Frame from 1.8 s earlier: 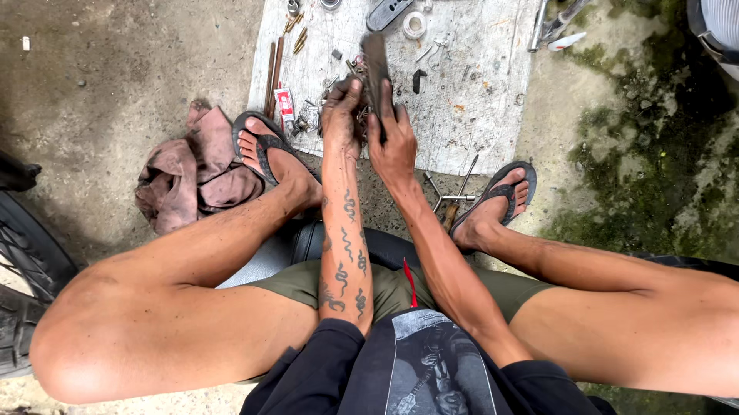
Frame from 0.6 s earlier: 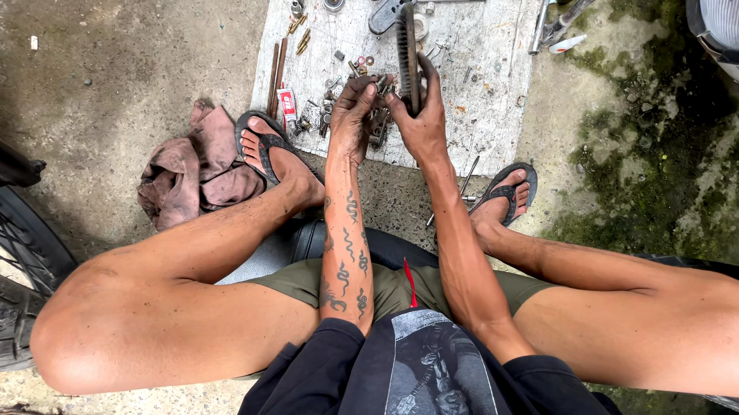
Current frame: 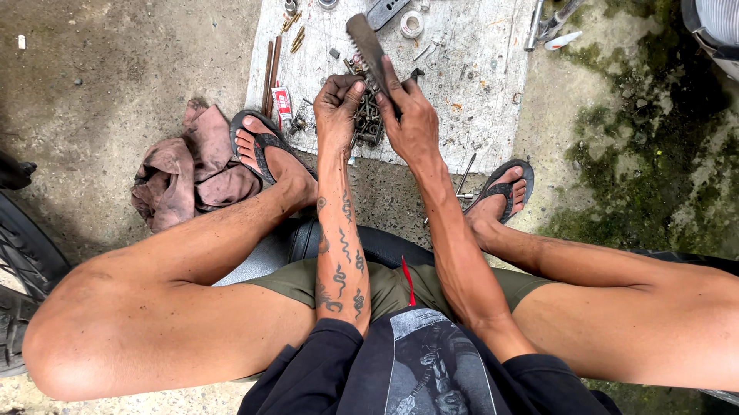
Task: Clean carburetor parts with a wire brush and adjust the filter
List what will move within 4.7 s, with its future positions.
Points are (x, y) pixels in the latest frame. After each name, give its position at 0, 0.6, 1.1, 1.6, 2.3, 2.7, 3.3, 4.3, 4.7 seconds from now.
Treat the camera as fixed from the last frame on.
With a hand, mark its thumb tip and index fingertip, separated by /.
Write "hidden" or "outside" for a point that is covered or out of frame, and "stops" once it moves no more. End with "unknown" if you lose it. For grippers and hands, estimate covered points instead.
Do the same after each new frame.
wire brush: (380, 76) (418, 87) (413, 86) (396, 74) (385, 81) (400, 95) (423, 91) (395, 75) (390, 75)
steel bolt: (364, 78) (382, 88) (385, 88) (371, 78) (369, 83) (370, 80) (390, 89) (382, 83) (375, 71)
left hand: (364, 85)/(359, 82) (370, 84)/(375, 79) (378, 89)/(380, 89) (366, 83)/(364, 84) (367, 89)/(363, 84) (367, 88)/(365, 81) (386, 91)/(388, 81) (380, 90)/(376, 85) (371, 79)/(367, 74)
right hand: (379, 96)/(389, 63) (393, 93)/(395, 83) (390, 94)/(392, 86) (390, 93)/(407, 58) (382, 98)/(395, 65) (390, 101)/(416, 73) (403, 85)/(412, 81) (392, 89)/(412, 56) (389, 92)/(410, 63)

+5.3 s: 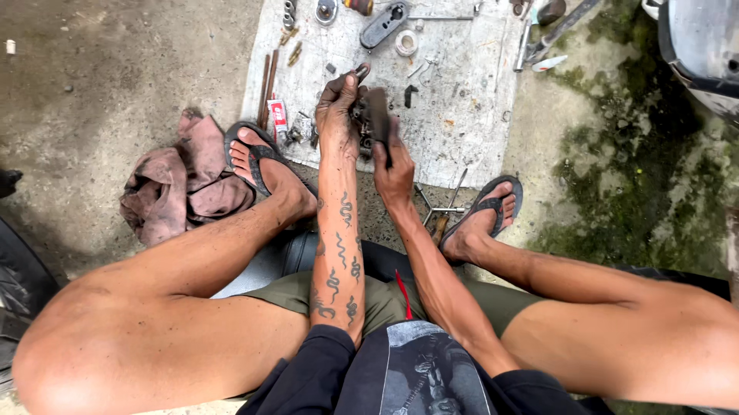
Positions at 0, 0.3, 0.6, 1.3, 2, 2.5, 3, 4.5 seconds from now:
wire brush: (382, 134) (384, 108) (410, 121) (426, 99) (386, 116) (420, 114) (429, 108) (420, 113)
steel bolt: (361, 71) (366, 83) (370, 88) (389, 98) (366, 80) (387, 105) stops
left hand: (353, 78)/(350, 80) (366, 88)/(363, 88) (365, 90)/(365, 84) (388, 104)/(387, 95) (368, 90)/(361, 81) (382, 103)/(381, 93) (386, 107)/(387, 96) (387, 106)/(386, 97)
right hand: (379, 148)/(401, 124) (381, 123)/(404, 95) (385, 120)/(399, 104) (437, 93)/(429, 70) (387, 130)/(405, 107) (398, 103)/(395, 113) (403, 101)/(403, 113) (402, 96)/(396, 111)

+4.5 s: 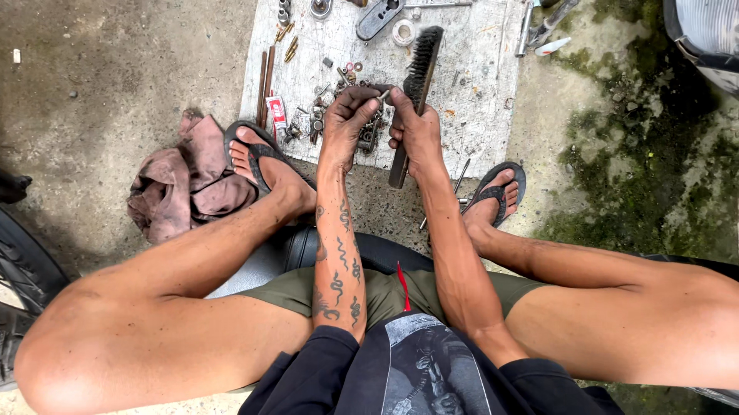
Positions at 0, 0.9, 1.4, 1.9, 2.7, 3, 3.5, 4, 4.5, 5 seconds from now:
wire brush: (413, 105) (408, 100) (396, 90) (412, 112) (412, 94) (371, 96) (371, 112) (410, 113) (415, 100) (398, 100)
steel bolt: (382, 96) (381, 99) (357, 83) (356, 86) (379, 98) (345, 64) (342, 74) (383, 105) (380, 100) (355, 78)
left hand: (380, 99)/(378, 90) (378, 100)/(383, 86) (355, 92)/(356, 77) (354, 91)/(360, 79) (381, 107)/(379, 90) (351, 78)/(343, 57) (340, 86)/(341, 67) (390, 115)/(384, 93) (384, 110)/(381, 90) (359, 89)/(353, 71)
right hand: (393, 88)/(389, 104) (420, 83)/(389, 105) (402, 105)/(426, 75) (386, 108)/(388, 116) (427, 76)/(395, 92) (378, 114)/(389, 78) (378, 129)/(387, 95) (385, 99)/(393, 120) (401, 86)/(387, 106) (409, 112)/(401, 94)

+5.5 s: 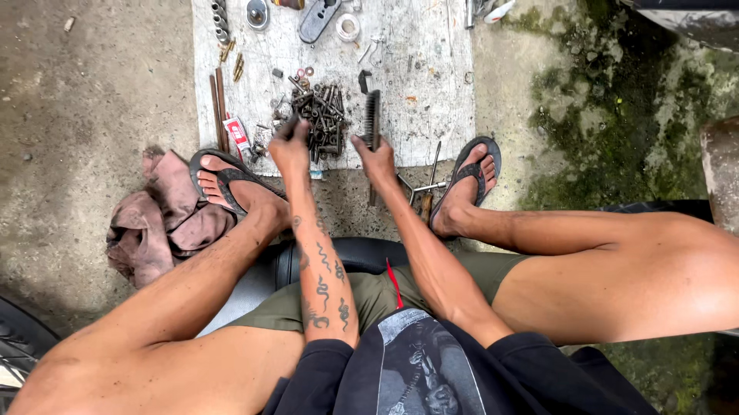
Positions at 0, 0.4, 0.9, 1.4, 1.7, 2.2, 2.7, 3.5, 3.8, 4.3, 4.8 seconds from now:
wire brush: (373, 143) (423, 95) (428, 60) (368, 68) (370, 102) (344, 66) (302, 67) (424, 93) (441, 102) (407, 100) (371, 92)
small short screw: hidden hidden hidden (340, 71) (344, 95) (328, 77) (305, 79) hidden hidden hidden (346, 98)
left hand: (306, 122)/(300, 115) (321, 129)/(306, 118) (324, 128)/(318, 118) (340, 76)/(338, 57) (345, 99)/(343, 86) (326, 82)/(323, 68) (306, 78)/(307, 79) (271, 103)/(280, 100) (367, 125)/(365, 121) (372, 142)/(371, 136) (346, 102)/(344, 94)
right hand: (349, 142)/(357, 147) (409, 93)/(417, 97) (417, 65)/(429, 62) (341, 63)/(346, 67) (342, 94)/(348, 99) (346, 80)/(349, 32) (316, 86)/(305, 43) (414, 78)/(420, 89) (446, 81)/(429, 94) (399, 89)/(400, 100) (348, 95)/(358, 90)

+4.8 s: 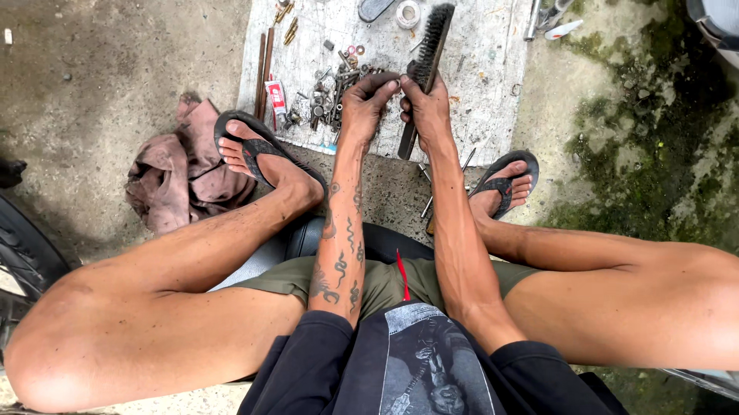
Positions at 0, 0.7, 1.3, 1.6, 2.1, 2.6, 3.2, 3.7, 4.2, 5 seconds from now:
wire brush: (425, 80) (389, 83) (373, 73) (373, 74) (366, 82) (385, 83) (372, 81) (373, 77) (386, 98) (351, 115)
small short screw: (398, 81) (369, 71) (359, 66) (357, 64) (353, 58) (342, 55) (352, 64) (356, 58) hidden hidden
left hand: (397, 85)/(396, 76) (365, 76)/(366, 67) (359, 71)/(357, 65) (357, 67)/(358, 66) (354, 64)/(353, 57) (340, 64)/(337, 54) (352, 68)/(352, 70) (357, 61)/(356, 67) (367, 86)/(362, 87) (322, 87)/(326, 95)
right hand: (401, 78)/(412, 75) (401, 72)/(399, 46) (374, 89)/(389, 58) (373, 91)/(388, 60) (365, 100)/(384, 67) (383, 88)/(401, 58) (373, 91)/(380, 56) (377, 88)/(386, 53) (384, 89)/(391, 69) (342, 109)/(348, 98)

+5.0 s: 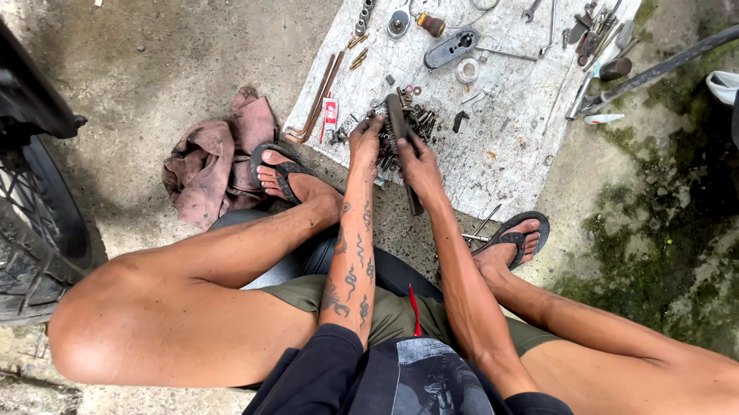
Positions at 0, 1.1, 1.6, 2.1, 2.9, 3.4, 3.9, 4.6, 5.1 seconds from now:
wire brush: (404, 150) (353, 19) outside outside (401, 60) (437, 150) (451, 184) (441, 179) (419, 162)
small short screw: hidden hidden hidden hidden (394, 64) (424, 126) (422, 175) (420, 174) (399, 156)
left hand: (381, 117)/(382, 124) (339, 14)/(343, 20) outside outside (394, 68)/(390, 66) (424, 126)/(422, 124) (422, 178)/(418, 172) (418, 173)/(419, 172) (401, 156)/(402, 160)
right hand: (400, 142)/(404, 133) (344, 1)/(350, 5) outside outside (401, 46)/(404, 48) (440, 147)/(441, 139) (435, 175)/(439, 179) (427, 169)/(429, 173) (424, 176)/(427, 160)

